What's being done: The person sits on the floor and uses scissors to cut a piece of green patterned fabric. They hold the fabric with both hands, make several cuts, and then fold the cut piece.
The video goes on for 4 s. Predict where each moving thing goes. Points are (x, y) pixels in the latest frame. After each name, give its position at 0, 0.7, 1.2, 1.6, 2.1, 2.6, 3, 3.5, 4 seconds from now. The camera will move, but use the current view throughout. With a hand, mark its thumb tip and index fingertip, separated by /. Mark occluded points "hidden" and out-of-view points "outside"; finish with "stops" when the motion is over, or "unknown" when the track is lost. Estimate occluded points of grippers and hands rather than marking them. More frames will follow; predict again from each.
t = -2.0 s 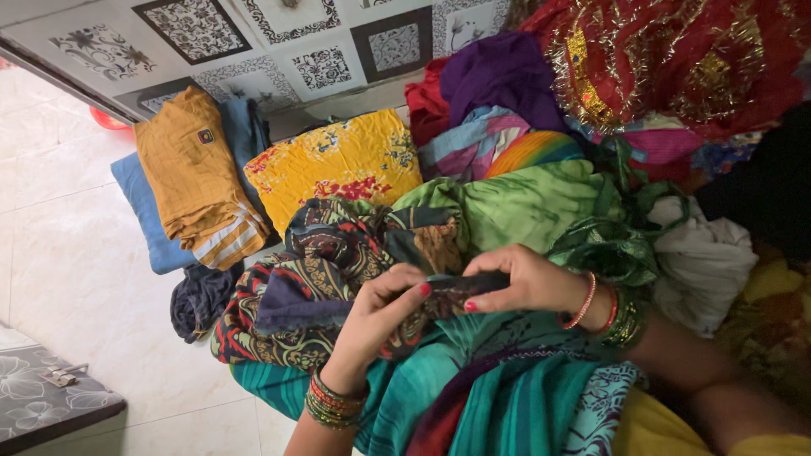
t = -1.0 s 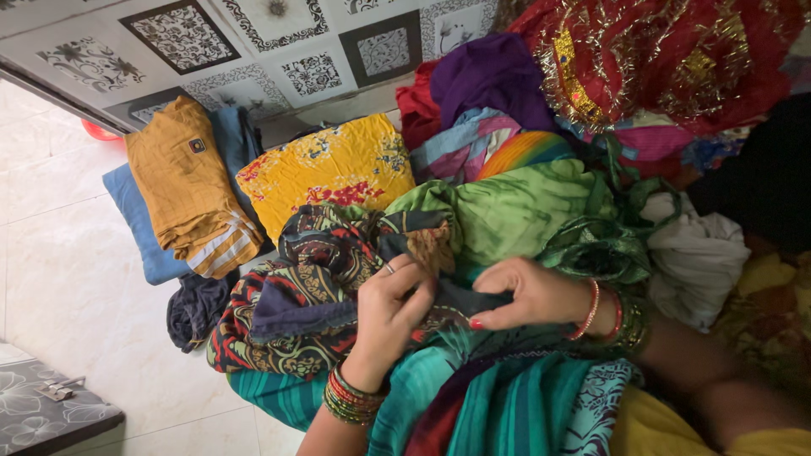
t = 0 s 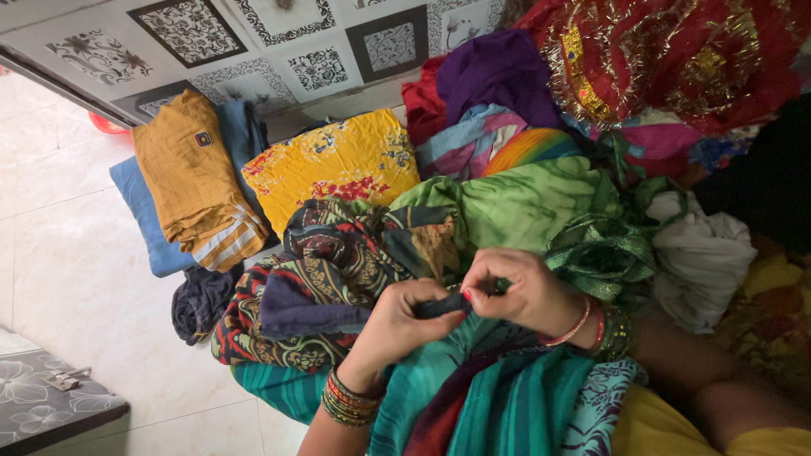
dark multicolored patterned cloth: (329, 284) (332, 288) (330, 284) (328, 289) (324, 286) (316, 280) (308, 275) (311, 283) (315, 284)
green patterned fabric strip: (593, 251) (595, 258) (598, 253) (593, 255) (583, 240) (575, 239) (563, 237) (563, 239) (574, 245)
left hand: (459, 319)/(450, 317) (440, 302)/(449, 311) (436, 306)/(449, 307) (433, 293)/(433, 284) (405, 275)/(416, 269) (405, 274)/(411, 285) (393, 267)/(399, 275) (374, 271)/(387, 273) (395, 283)/(405, 294)
right hand: (472, 294)/(472, 290) (476, 304)/(471, 293) (490, 279)/(489, 270) (452, 279)/(454, 274) (447, 256)/(454, 254) (426, 272)/(422, 264) (417, 264)/(410, 251) (442, 250)/(443, 243) (426, 277)/(421, 266)

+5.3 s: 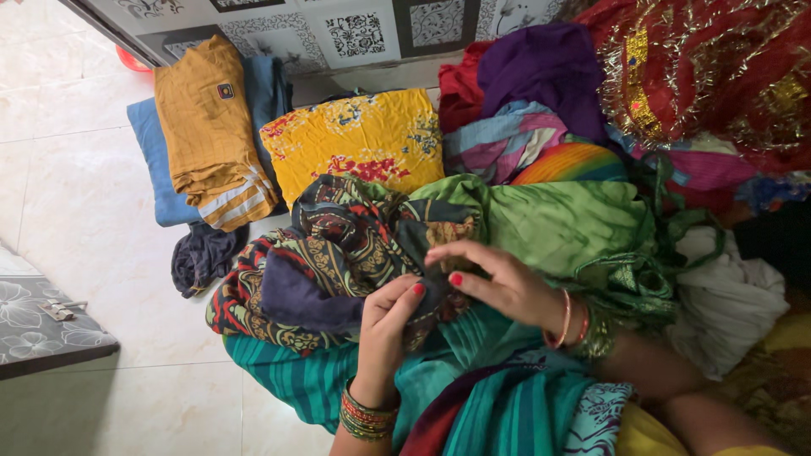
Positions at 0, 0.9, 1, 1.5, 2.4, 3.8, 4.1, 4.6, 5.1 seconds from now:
green patterned fabric strip: (616, 276) (526, 272) (504, 267) (479, 264) (499, 266) (501, 282) (496, 296) (479, 298) (484, 292)
left hand: (418, 288)/(433, 293) (329, 284)/(348, 292) (316, 309)/(296, 289) (269, 293)/(277, 286) (453, 286)/(458, 283) (446, 316)/(471, 286) (430, 313)/(455, 272) (433, 312)/(457, 272) (460, 308)/(478, 317)
right hand: (454, 279)/(436, 255) (506, 260)/(493, 254) (510, 259)/(495, 253) (510, 275)/(510, 268) (540, 241)/(521, 240) (546, 249)/(540, 251) (557, 278)/(552, 288) (487, 333)/(488, 289) (499, 282)/(511, 302)

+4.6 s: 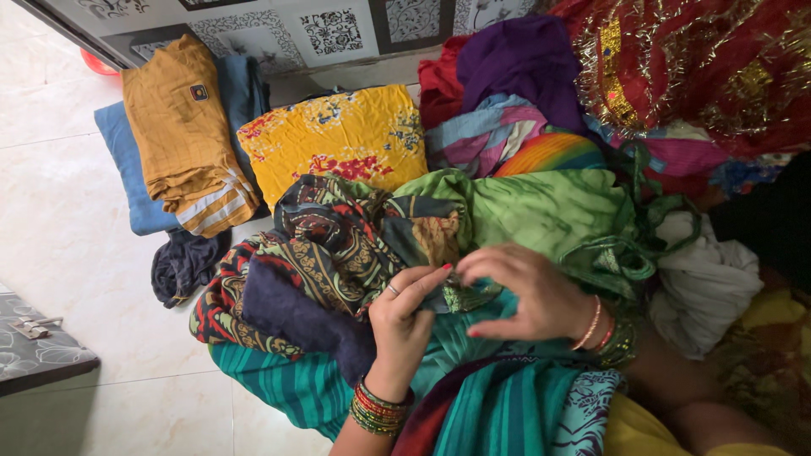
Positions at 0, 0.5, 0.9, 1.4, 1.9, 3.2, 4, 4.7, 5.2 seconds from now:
dark multicolored patterned cloth: (319, 266) (323, 266) (322, 266) (321, 265) (325, 266) (324, 267) (320, 290) (267, 285) (271, 296)
green patterned fabric strip: (466, 293) (472, 287) (482, 281) (476, 281) (468, 280) (451, 261) (458, 292) (384, 248) (382, 257)
left hand: (421, 309)/(444, 267) (448, 303)/(466, 312) (460, 311)/(470, 324) (445, 301)/(452, 319) (420, 285)/(433, 288) (110, 341)/(133, 335) (421, 292)/(430, 303) (348, 258)/(356, 250) (334, 256)/(339, 253)
right hand: (476, 328)/(475, 283) (486, 276)/(499, 296) (496, 251)/(512, 279) (501, 260)/(494, 275) (501, 268)/(494, 272) (681, 197)/(688, 184) (456, 283)/(452, 282) (372, 229)/(369, 231) (371, 238)/(372, 241)

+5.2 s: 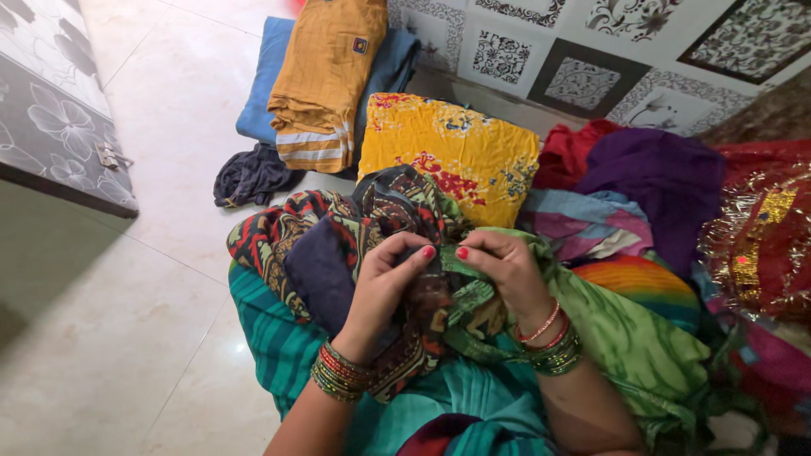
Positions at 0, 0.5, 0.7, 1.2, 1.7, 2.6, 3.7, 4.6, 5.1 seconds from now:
dark multicolored patterned cloth: (355, 253) (358, 249) (361, 250) (361, 248) (362, 252) (362, 250) (364, 248) (368, 248) (371, 250)
green patterned fabric strip: (466, 279) (470, 283) (472, 283) (472, 289) (475, 282) (475, 287) (475, 290) (480, 283) (484, 283)
left hand: (428, 252)/(432, 251) (432, 254)/(435, 257) (436, 254)/(437, 257) (447, 265)/(439, 255) (435, 258)/(430, 253) (434, 266)/(433, 251) (436, 255)/(439, 254) (448, 269)/(444, 268) (445, 271)/(440, 258)
right hand: (465, 255)/(462, 257) (476, 249)/(475, 253) (474, 249)/(472, 252) (464, 248)/(457, 224) (471, 249)/(469, 244) (460, 257)/(458, 258) (457, 250)/(454, 244) (467, 243)/(470, 259) (471, 245)/(479, 262)

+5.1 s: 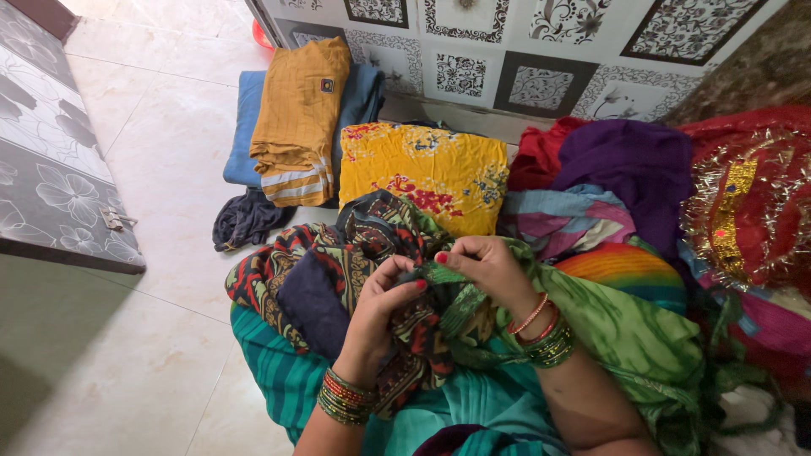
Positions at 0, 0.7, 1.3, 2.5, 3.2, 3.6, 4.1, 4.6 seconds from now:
green patterned fabric strip: (459, 291) (457, 291) (454, 305) (457, 317) (458, 306) (451, 316) (449, 299) (447, 295)
left hand: (419, 285)/(413, 274) (416, 279)/(413, 276) (421, 281)/(423, 274) (421, 282)/(424, 276) (434, 282)/(433, 280) (417, 280)/(415, 270) stops
right hand: (443, 257)/(454, 272) (451, 255)/(456, 266) (443, 273)/(437, 265) (436, 273)/(434, 266) (450, 258)/(458, 251) (435, 274)/(440, 264) (445, 277)/(438, 252) (455, 268)/(448, 264)

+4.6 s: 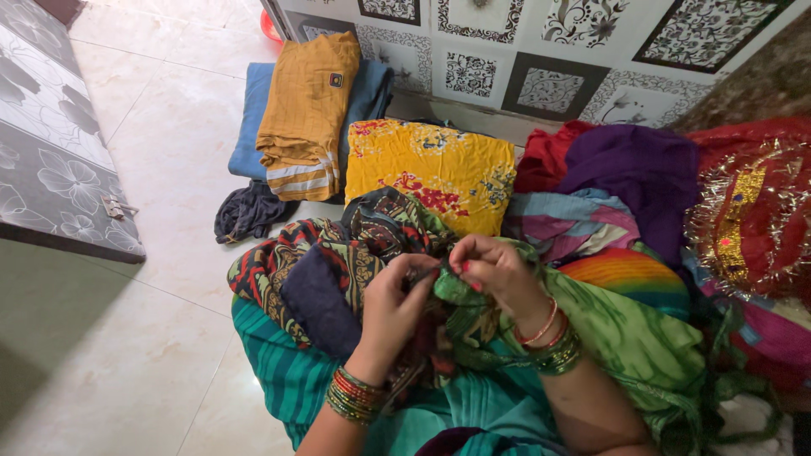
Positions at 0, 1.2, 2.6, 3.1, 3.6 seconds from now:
green patterned fabric strip: (456, 294) (463, 322) (462, 322) (461, 305) (459, 302)
left hand: (430, 276)/(428, 266) (408, 282)/(418, 263) (404, 262)/(414, 236) (413, 288)/(429, 266) (442, 280)/(452, 265)
right hand: (465, 268)/(458, 263) (451, 300)/(448, 297) (433, 281)/(446, 275) (467, 245)/(451, 245) (495, 230)/(482, 237)

